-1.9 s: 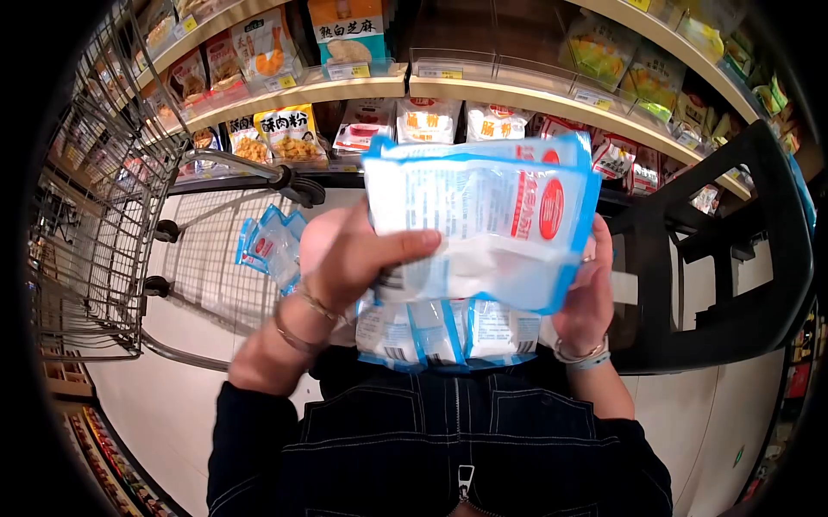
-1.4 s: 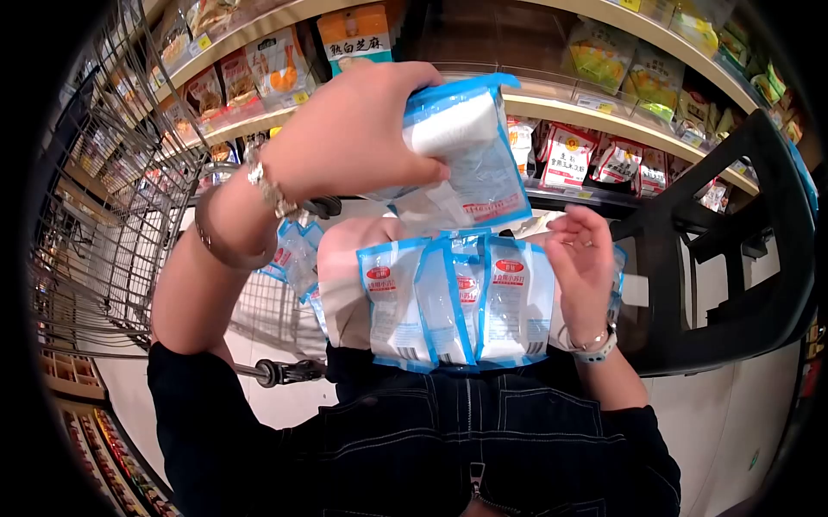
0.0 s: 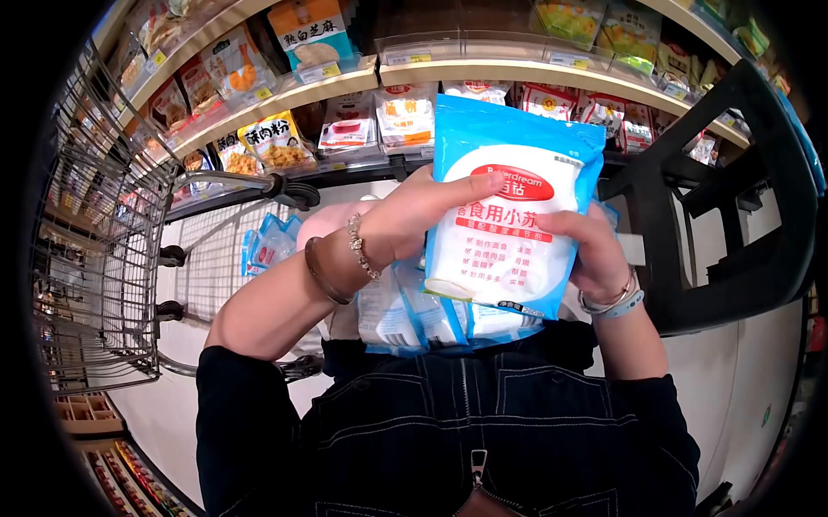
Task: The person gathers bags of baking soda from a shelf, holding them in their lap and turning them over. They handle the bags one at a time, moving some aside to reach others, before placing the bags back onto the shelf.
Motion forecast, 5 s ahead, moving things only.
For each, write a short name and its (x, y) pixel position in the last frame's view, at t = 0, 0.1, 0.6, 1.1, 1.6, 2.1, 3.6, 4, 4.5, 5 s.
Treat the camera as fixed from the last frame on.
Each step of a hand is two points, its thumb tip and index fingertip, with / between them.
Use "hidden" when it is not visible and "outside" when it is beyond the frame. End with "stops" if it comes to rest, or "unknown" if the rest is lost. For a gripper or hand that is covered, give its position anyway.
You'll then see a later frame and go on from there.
pair of blue and white baking soda bags: (508, 209) (506, 198) (477, 131) (473, 147) (476, 144) (491, 119) (479, 197) (451, 175) (440, 153) (449, 90)
left hand: (499, 179)/(505, 180) (501, 179)/(500, 170) (468, 105)/(469, 104) (458, 138)/(462, 128) (463, 124)/(463, 116) (471, 191)/(464, 137) (460, 216)/(477, 196) (443, 171)/(461, 174) (407, 123)/(435, 127) (417, 62)/(424, 61)
right hand: (544, 210)/(521, 183) (554, 182)/(530, 163) (489, 116)/(479, 98) (487, 129)/(479, 113) (482, 123)/(478, 109) (508, 83)/(501, 81) (516, 203)/(496, 191) (476, 175)/(465, 184) (473, 190)/(464, 147) (479, 123)/(476, 99)

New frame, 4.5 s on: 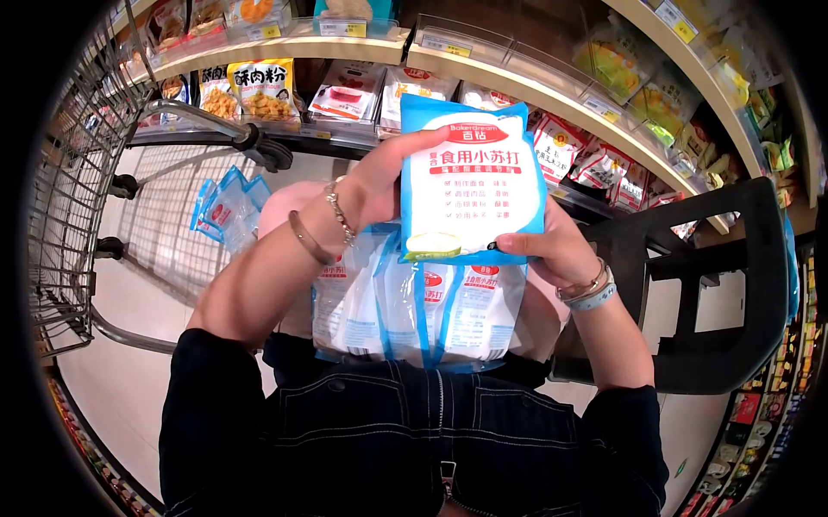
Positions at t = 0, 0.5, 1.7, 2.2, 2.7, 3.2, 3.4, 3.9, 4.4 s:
pair of blue and white baking soda bags: (471, 178) (510, 113) (509, 11) (462, 88) (459, 88) (482, 57) (501, 6) outside outside
left hand: (446, 131)/(470, 143) (497, 72)/(495, 69) (407, 73)/(448, 49) (460, 79)/(459, 69) (458, 40)/(450, 54) (452, 45)/(456, 51) outside (449, 37)/(448, 25) (441, 42)/(446, 26)
right hand: (502, 238)/(496, 178) (530, 165)/(524, 129) outside (509, 129)/(495, 117) (500, 124)/(464, 111) (519, 75)/(505, 75) (533, 13)/(524, 16) outside outside

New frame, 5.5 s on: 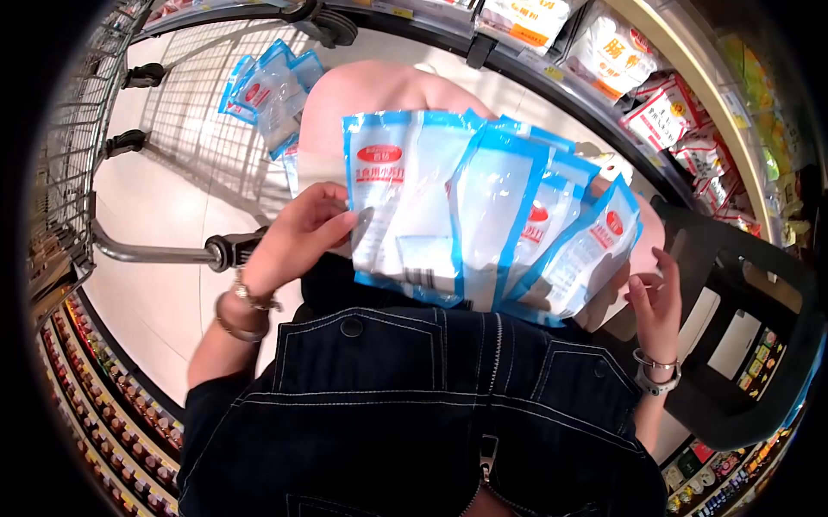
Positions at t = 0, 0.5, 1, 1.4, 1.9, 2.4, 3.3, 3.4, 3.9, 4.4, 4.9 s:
pair of blue and white baking soda bags: (408, 204) (441, 232) (455, 232) (437, 233) (558, 250) (563, 285) (570, 268) (572, 272) (551, 292) (562, 291) (562, 295)
pair of blue and white baking soda bags: (580, 256) (562, 290) (595, 296) (574, 309) hidden hidden hidden hidden hidden hidden hidden
left hand: (352, 219)/(349, 202) (415, 264)/(428, 238) (434, 260)/(447, 239) (413, 272)/(430, 253) (566, 300)/(560, 248) (532, 377)/(532, 324) (554, 352)/(566, 308) (568, 347)/(570, 312) (550, 373)/(561, 332) (572, 356)/(569, 319) (568, 378)/(575, 330)
right hand: (633, 278)/(650, 250) (575, 311)/(577, 281) (627, 312)/(615, 282) (585, 311)/(649, 294) (591, 362)/(569, 299) (566, 389)/(556, 333) (590, 343)/(573, 314) (586, 355)/(574, 318) (580, 357)/(558, 333) (581, 355)/(563, 327) (622, 320)/(595, 289)

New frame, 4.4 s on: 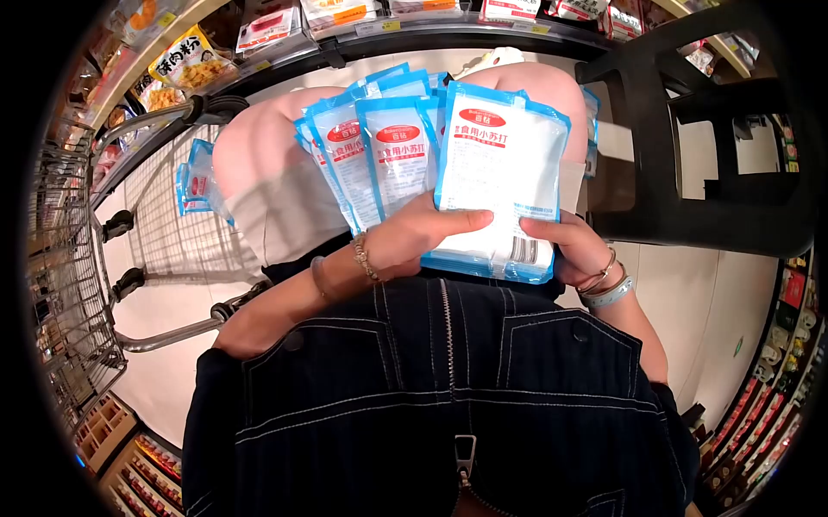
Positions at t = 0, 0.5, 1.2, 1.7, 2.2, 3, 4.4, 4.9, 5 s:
pair of blue and white baking soda bags: (498, 184) (497, 186) (541, 131) (634, 121) (599, 79) (445, 103) (437, 113) (479, 137) (476, 149)
left hand: (493, 217)/(494, 193) (492, 239)/(495, 196) (546, 251)/(505, 162) (599, 226)/(544, 74) (467, 81)/(490, 74) (421, 98)/(416, 75) (399, 119)/(403, 85) (321, 101)/(436, 116) (424, 170)/(452, 146)
right hand: (524, 219)/(505, 210) (542, 156)/(507, 152) (549, 89)/(501, 80) (612, 55)/(565, 38) outside (604, 120)/(526, 91) (598, 148)/(506, 102) (543, 96)/(502, 79) (517, 109)/(487, 92)

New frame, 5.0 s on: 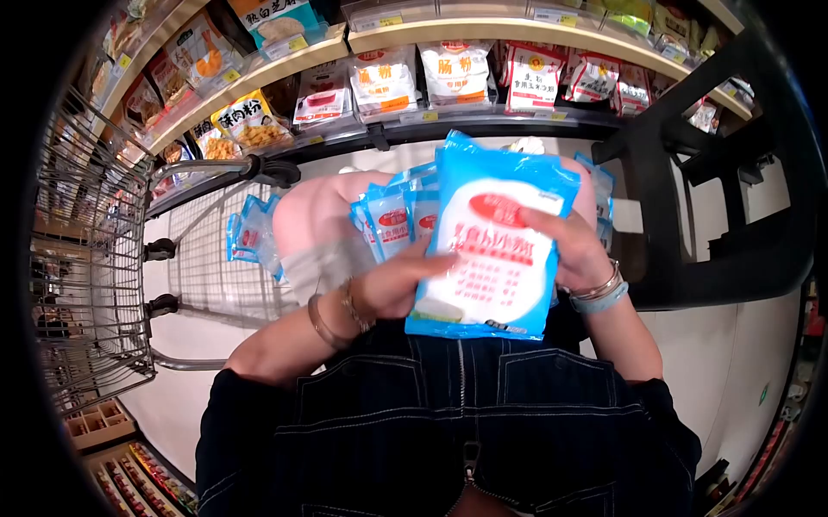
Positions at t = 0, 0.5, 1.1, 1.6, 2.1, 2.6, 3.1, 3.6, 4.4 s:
pair of blue and white baking soda bags: (494, 243) (503, 82) outside outside outside outside outside outside hidden
pair of blue and white baking soda bags: (525, 233) (525, 233) (525, 233) (525, 233) (525, 233) (525, 233) (525, 233) (525, 233) (525, 251)
left hand: (456, 259)/(478, 238) (474, 131)/(478, 110) outside outside outside outside outside outside (413, 205)/(405, 173)
right hand: (524, 212)/(504, 197) (530, 54)/(512, 58) outside outside outside outside outside/(489, 0) outside (556, 253)/(574, 230)

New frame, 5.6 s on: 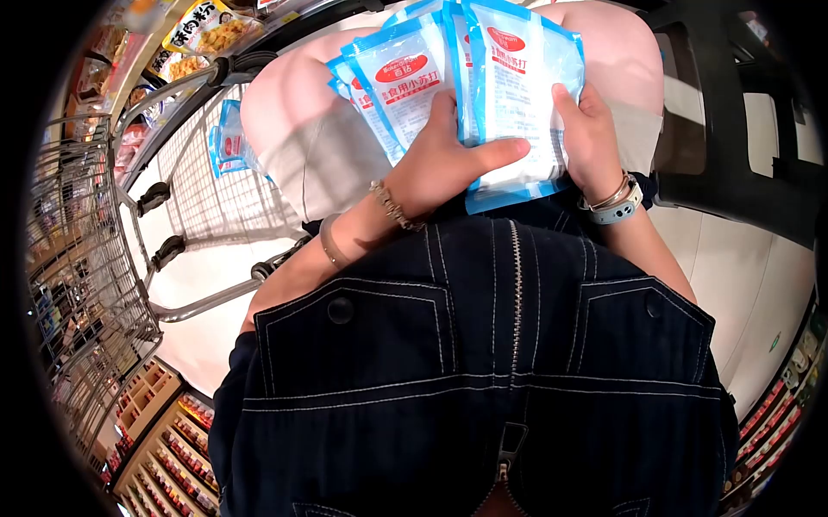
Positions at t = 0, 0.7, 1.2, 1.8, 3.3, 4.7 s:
pair of blue and white baking soda bags: (520, 103) (546, 89) (591, 103) (591, 98) outside (620, 165)
left hand: (522, 144)/(480, 99) (542, 97)/(546, 86) (590, 121)/(595, 100) (587, 135)/(590, 98) outside (612, 113)/(595, 126)
right hand: (555, 88)/(543, 78) (607, 139)/(577, 120) (640, 131)/(610, 123) (635, 138)/(611, 124) outside (668, 189)/(644, 169)

